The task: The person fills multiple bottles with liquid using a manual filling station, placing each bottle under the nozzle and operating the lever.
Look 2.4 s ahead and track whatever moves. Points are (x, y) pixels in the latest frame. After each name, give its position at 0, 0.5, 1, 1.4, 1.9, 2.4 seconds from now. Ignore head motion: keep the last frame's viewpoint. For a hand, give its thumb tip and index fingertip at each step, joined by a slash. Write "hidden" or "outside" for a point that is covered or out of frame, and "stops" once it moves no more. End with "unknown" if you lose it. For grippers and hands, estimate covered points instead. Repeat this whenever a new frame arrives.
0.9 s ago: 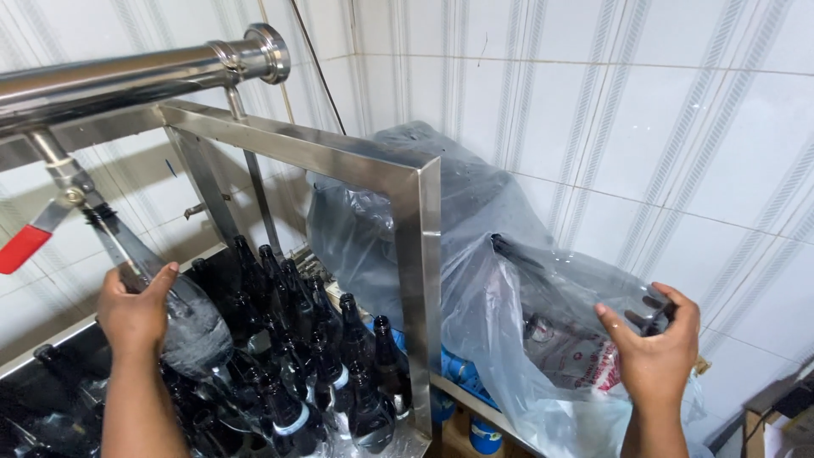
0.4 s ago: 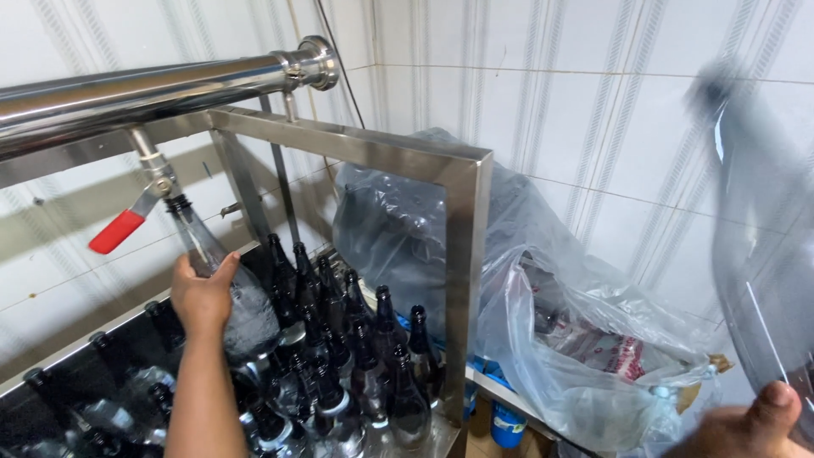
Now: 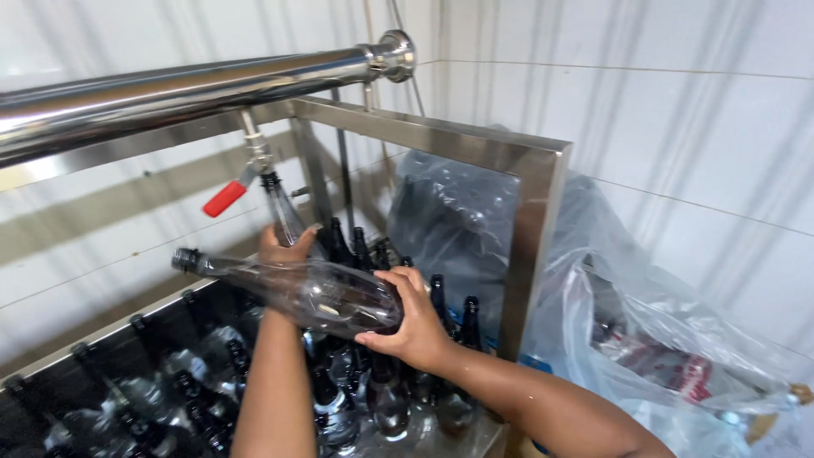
smoky transparent plastic bottle: (293, 235) (294, 247) (295, 260) (296, 262) stops
smoky transparent plastic bottle: (305, 293) (310, 260) (316, 223) (336, 212) (330, 225) (328, 226)
left hand: (317, 226)/(285, 226) (319, 228)/(282, 223) (297, 229)/(288, 231) (309, 232)/(287, 237) (304, 233)/(282, 239) (302, 233)/(280, 240)
right hand: (361, 338)/(382, 273) (315, 331)/(338, 256) (315, 294)/(328, 218) (333, 248)/(341, 195) (324, 258)/(337, 205) (324, 258)/(332, 205)

